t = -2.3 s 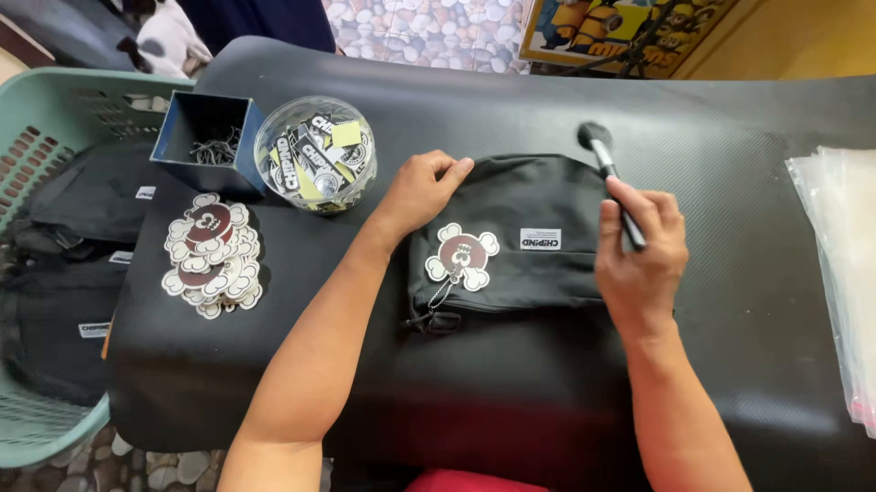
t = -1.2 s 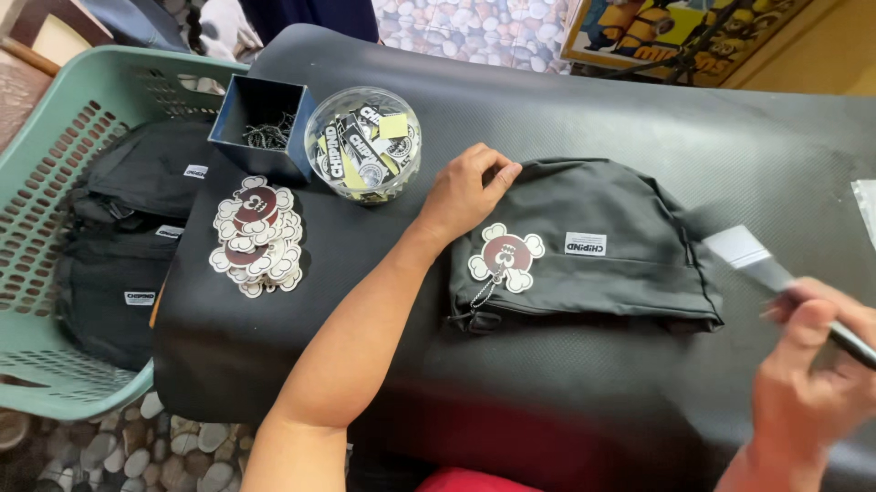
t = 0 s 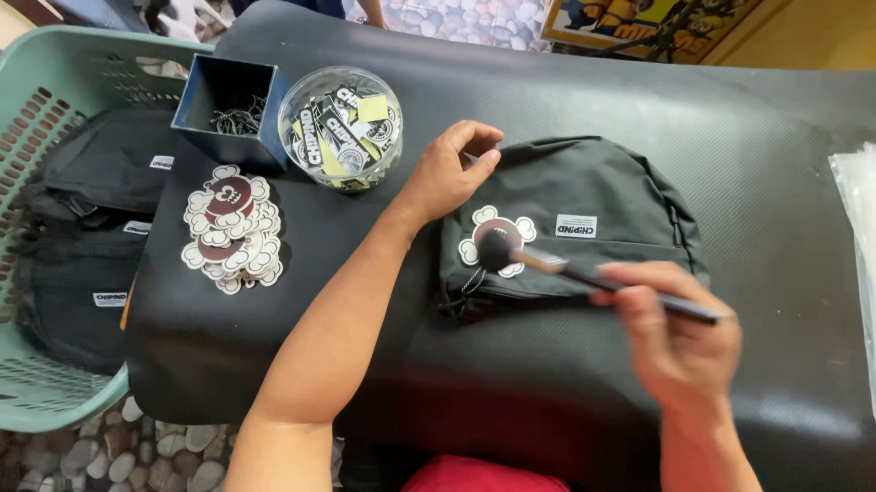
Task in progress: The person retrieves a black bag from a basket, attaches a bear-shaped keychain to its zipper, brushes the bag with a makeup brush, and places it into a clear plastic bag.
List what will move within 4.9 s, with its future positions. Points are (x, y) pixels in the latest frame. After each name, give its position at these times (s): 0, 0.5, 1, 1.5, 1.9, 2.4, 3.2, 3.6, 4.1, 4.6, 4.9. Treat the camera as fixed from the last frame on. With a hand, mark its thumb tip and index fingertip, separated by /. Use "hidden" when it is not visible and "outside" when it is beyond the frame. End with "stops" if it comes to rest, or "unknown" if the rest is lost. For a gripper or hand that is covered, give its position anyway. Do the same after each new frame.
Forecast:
black bag with bear-shaped keychain: (568, 225) (568, 225) (568, 225) (574, 221) (585, 224) (574, 227) (573, 222) (597, 227) (597, 227) (599, 233) (612, 235)
black makeup brush: (595, 279) (626, 207) (620, 207) (718, 267) (826, 283) (735, 185) (740, 227) (762, 307) (758, 318) (748, 330) (767, 329)
left hand: (494, 155)/(500, 143) (491, 157)/(496, 144) (493, 164)/(499, 153) (495, 167)/(502, 156) (497, 172)/(495, 151) (493, 187)/(476, 171) (494, 186)/(477, 162) (521, 248)/(501, 200) (489, 316)/(520, 268) (450, 284)/(509, 269) (470, 275)/(514, 254)
right hand: (630, 287)/(613, 274) (637, 229)/(635, 209) (617, 222)/(612, 202) (730, 259)/(711, 257) (857, 293)/(840, 279) (737, 207)/(742, 182) (742, 240)/(740, 225) (779, 312)/(758, 302) (761, 344)/(745, 323) (721, 330)/(716, 329) (753, 329)/(732, 324)

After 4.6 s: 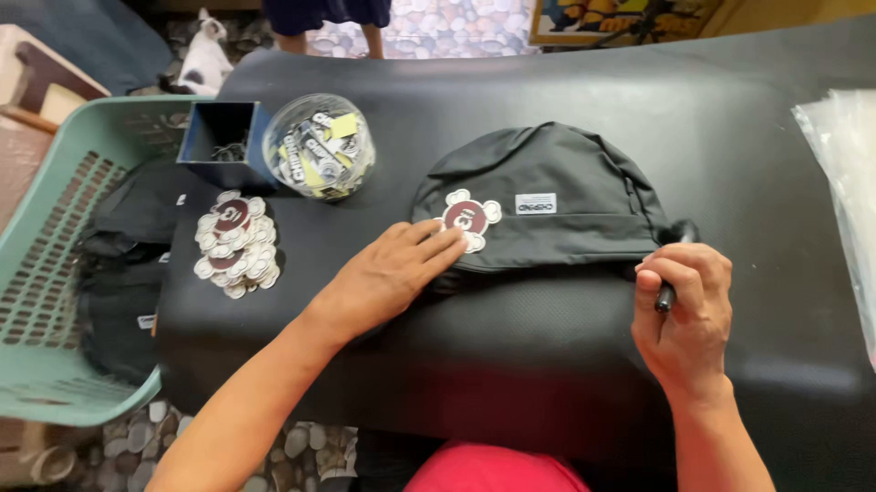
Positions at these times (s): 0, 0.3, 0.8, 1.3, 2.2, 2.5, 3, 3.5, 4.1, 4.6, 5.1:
black bag with bear-shaped keychain: (538, 201) (537, 197) (554, 156) (526, 286) (544, 259) (543, 248) stops
black makeup brush: (672, 268) (686, 263) (759, 266) (829, 260) (672, 268) (682, 281) (542, 226) (564, 207) (656, 205) (540, 222) (564, 194)
left hand: (414, 265)/(464, 245) (426, 252)/(456, 226) (530, 100)/(544, 43) (573, 164)/(581, 162) (600, 148)/(601, 128) (532, 155)/(506, 133) (480, 182)/(475, 185) (481, 177)/(473, 183) (481, 176)/(473, 183) (487, 182)/(477, 182) (484, 186)/(479, 181)
right hand: (647, 271)/(646, 271) (671, 264)/(658, 265) (788, 263)/(756, 257) outside/(855, 229) (700, 229)/(680, 258) (715, 231)/(685, 267) (565, 225)/(546, 219) (586, 198)/(570, 195) (662, 202)/(660, 196) (566, 234)/(543, 224) (583, 200)/(561, 189)

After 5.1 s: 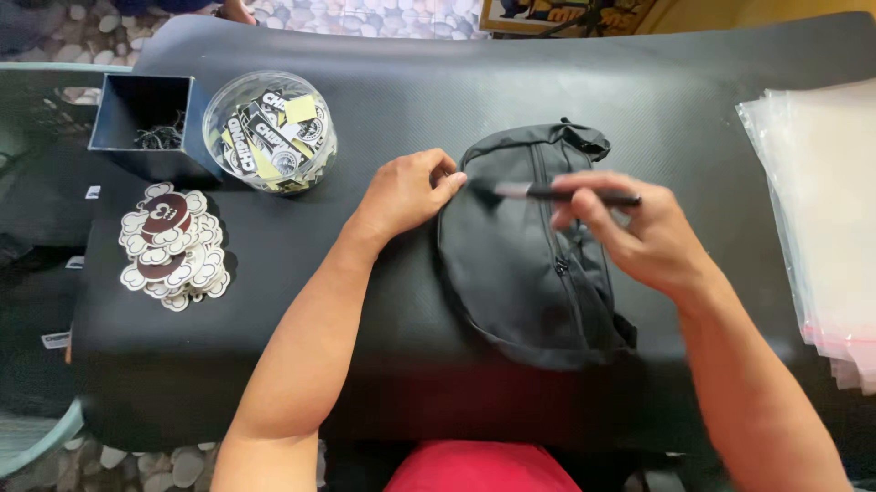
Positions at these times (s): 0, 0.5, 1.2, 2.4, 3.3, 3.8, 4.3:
black bag with bear-shaped keychain: (530, 249) (530, 249) (530, 249) (530, 249) (531, 250) (692, 241) (560, 260)
black makeup brush: (554, 194) (617, 169) (618, 267) (663, 215) (636, 255) (813, 241) (481, 194)
left hand: (460, 182)/(453, 176) (463, 187)/(449, 178) (463, 188)/(450, 180) (462, 183)/(450, 181) (462, 185)/(451, 180) (461, 187)/(451, 180) (457, 157)/(465, 168)
right hand: (573, 201)/(550, 189) (620, 190)/(617, 166) (656, 259)/(621, 257) (672, 231)/(664, 218) (586, 217)/(620, 220) (765, 184)/(807, 187) (490, 217)/(501, 212)

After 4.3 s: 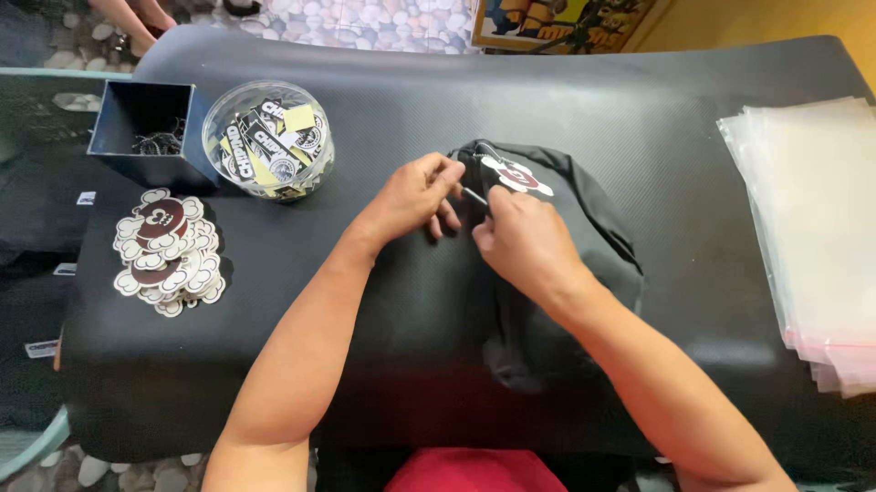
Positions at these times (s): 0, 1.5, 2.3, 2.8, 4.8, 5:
black bag with bear-shaped keychain: (558, 267) (540, 269) stops
black makeup brush: (482, 202) (592, 247) (591, 168) (478, 221) (330, 243) (330, 243)
left hand: (459, 166)/(466, 176) (471, 197)/(471, 159) (475, 201)/(473, 159) (463, 275)/(448, 250) outside (587, 366)/(578, 351)
right hand: (490, 225)/(501, 219) (599, 223)/(595, 252) (603, 181)/(592, 180) (479, 265)/(469, 244) (856, 288)/(869, 297) (833, 273)/(848, 282)

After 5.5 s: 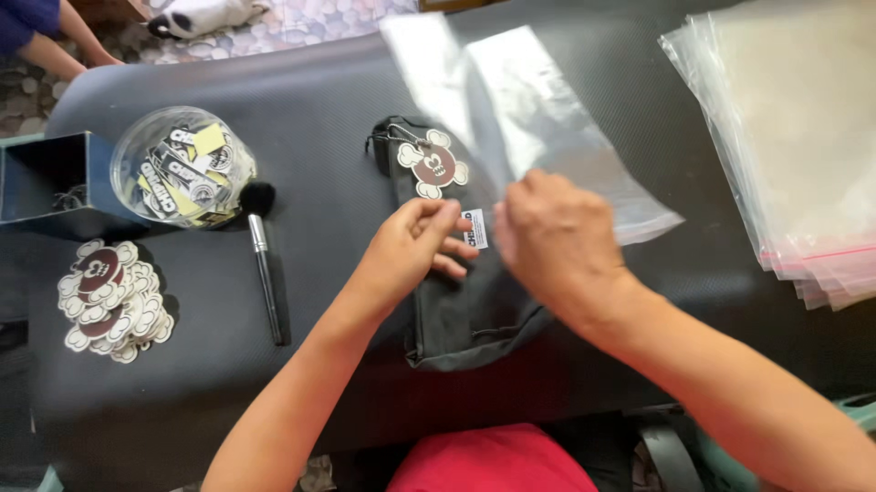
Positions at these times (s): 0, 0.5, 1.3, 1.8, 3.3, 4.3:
black bag with bear-shaped keychain: (465, 260) (465, 260) (467, 234) (461, 235) (582, 253) (535, 313)
clear plastic zip bag: (527, 137) (440, 163) (421, 176) (424, 170) (383, 150) (384, 141)
left hand: (455, 204)/(458, 211) (377, 156)/(379, 157) (385, 249)/(358, 182) (456, 280)/(449, 272) (374, 191)/(369, 190) (450, 205)/(433, 211)
right hand: (505, 215)/(520, 219) (582, 246)/(589, 243) (516, 156)/(524, 149) (508, 126)/(505, 133) (661, 221)/(651, 175) (584, 245)/(579, 218)

